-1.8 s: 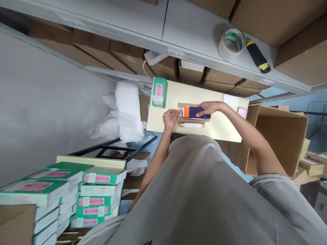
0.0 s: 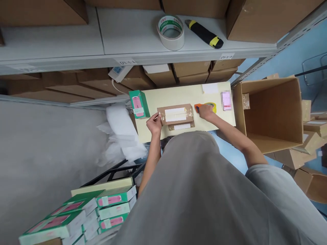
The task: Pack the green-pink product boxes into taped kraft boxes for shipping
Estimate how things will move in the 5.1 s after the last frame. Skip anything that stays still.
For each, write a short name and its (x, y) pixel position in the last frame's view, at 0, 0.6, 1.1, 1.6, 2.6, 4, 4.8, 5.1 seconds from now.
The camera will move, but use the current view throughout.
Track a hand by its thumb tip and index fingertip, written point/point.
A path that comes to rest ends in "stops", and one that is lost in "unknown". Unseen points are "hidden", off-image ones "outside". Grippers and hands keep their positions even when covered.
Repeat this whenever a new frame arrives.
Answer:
left hand: (160, 115)/(160, 113) (160, 117)/(161, 117) (172, 117)/(164, 116) (160, 120)/(159, 117) (150, 117)/(155, 116) (165, 129)/(163, 126) (150, 124)/(147, 122) (168, 121)/(154, 113)
right hand: (199, 114)/(201, 110) (202, 113)/(203, 107) (186, 113)/(192, 111) (188, 111)/(190, 115) (186, 109)/(187, 107) (189, 121)/(188, 111) (187, 119)/(190, 112) (181, 118)/(190, 105)

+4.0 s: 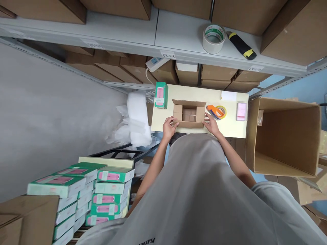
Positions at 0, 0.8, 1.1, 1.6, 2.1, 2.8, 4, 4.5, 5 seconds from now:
small kraft shipping box: (189, 114) (189, 115) (189, 115) (190, 115) (190, 116) (176, 123) outside outside outside
left hand: (178, 123)/(177, 120) (166, 115)/(164, 112) (183, 116)/(173, 106) (169, 114)/(166, 111) (168, 116)/(168, 117) (153, 127)/(153, 128) outside outside outside
right hand: (202, 121)/(203, 112) (201, 118)/(204, 113) (196, 116)/(207, 107) (209, 116)/(211, 115) (211, 116)/(213, 120) (198, 119)/(201, 122) (37, 237)/(76, 206) (31, 241)/(70, 210) outside

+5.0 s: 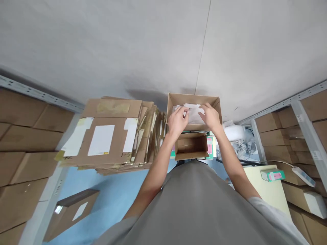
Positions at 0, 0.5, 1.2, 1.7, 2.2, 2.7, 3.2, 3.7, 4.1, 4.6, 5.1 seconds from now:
narrow white foam strip: hidden (194, 101) (190, 144) (194, 146) stops
white foam scrap: hidden hidden hidden hidden hidden (207, 111) (201, 108) (200, 115) (198, 112) (196, 114) (202, 106)
left hand: (186, 113)/(189, 111) (184, 114)/(185, 110) (179, 146)/(181, 143) (180, 147)/(182, 144) (178, 147)/(181, 145) (179, 147)/(181, 145) (183, 135)/(185, 129) (191, 117)/(193, 107) (189, 117)/(191, 103) (186, 117)/(195, 108) (193, 117)/(192, 102)
right hand: (201, 113)/(199, 110) (205, 113)/(202, 111) (199, 143)/(197, 139) (203, 117)/(202, 114) (209, 115)/(206, 114) (209, 112)/(208, 110) (212, 111)/(210, 107) (205, 110)/(205, 110) (204, 112)/(204, 106) (198, 117)/(197, 107) (207, 108)/(204, 108)

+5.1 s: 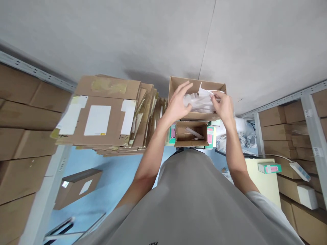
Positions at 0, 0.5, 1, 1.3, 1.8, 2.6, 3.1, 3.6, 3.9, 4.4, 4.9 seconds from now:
white foam scrap: (205, 93) (191, 132) (190, 132) (190, 133) (190, 133) (190, 133) (190, 133) hidden hidden hidden hidden
white foam sheet: hidden hidden hidden hidden hidden (204, 106) (213, 95) (192, 131) (192, 135) (191, 133) (192, 135)
left hand: (194, 102)/(195, 85) (188, 129)/(188, 129) (183, 129)/(188, 127) (181, 123)/(185, 122) (178, 130)/(181, 129) (179, 131)/(183, 130) (180, 131)/(183, 130) (192, 140)/(187, 122) (187, 136)/(187, 137) (177, 136)/(172, 131) (182, 138)/(179, 137)
right hand: (211, 94)/(207, 94) (198, 133)/(197, 134) (197, 126)/(195, 126) (211, 108)/(210, 105) (210, 105)/(210, 102) (205, 115)/(207, 109) (220, 95)/(217, 93) (193, 144)/(190, 145) (199, 138)/(196, 139) (205, 137)/(206, 132) (209, 145)/(209, 147)

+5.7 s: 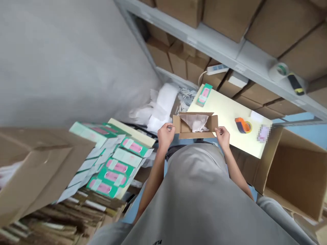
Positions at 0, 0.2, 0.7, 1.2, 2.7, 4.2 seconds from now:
small kraft shipping box: (196, 125) (216, 115) (223, 113) (223, 110) (223, 110) (203, 122)
green-pink product box: (204, 95) (204, 95) (205, 95) (203, 94) (219, 116) (201, 122)
white foam sheet: (195, 122) (214, 115) (219, 115) (219, 115) hidden hidden
left hand: (172, 129)/(173, 127) (195, 114)/(195, 113) (204, 104)/(201, 102) (205, 101)/(203, 100) (206, 115)/(214, 111) (184, 121)/(184, 123)
right hand: (215, 128)/(217, 131) (232, 122)/(231, 126) (234, 125)/(233, 130) (237, 126)/(235, 128) (225, 123)/(227, 114) (221, 124)/(221, 128)

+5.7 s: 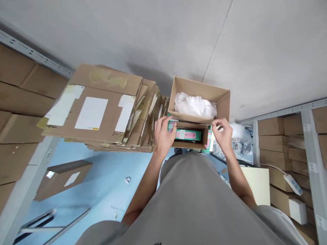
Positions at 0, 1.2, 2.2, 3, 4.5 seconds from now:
small kraft shipping box: (189, 135) (190, 138) (190, 138) (192, 137) (277, 224)
green-pink product box: (188, 135) (188, 135) (188, 135) (198, 134) (288, 231)
white foam wad: (197, 105) (199, 110) (192, 136) (190, 136) (262, 211)
left hand: (174, 124)/(173, 117) (190, 113)/(192, 101) (185, 136)/(188, 129) (181, 137)/(177, 131) (257, 191)/(256, 191)
right hand: (213, 122)/(212, 125) (212, 118)/(210, 116) (200, 136)/(196, 132) (206, 139)/(208, 139) (265, 233)/(262, 234)

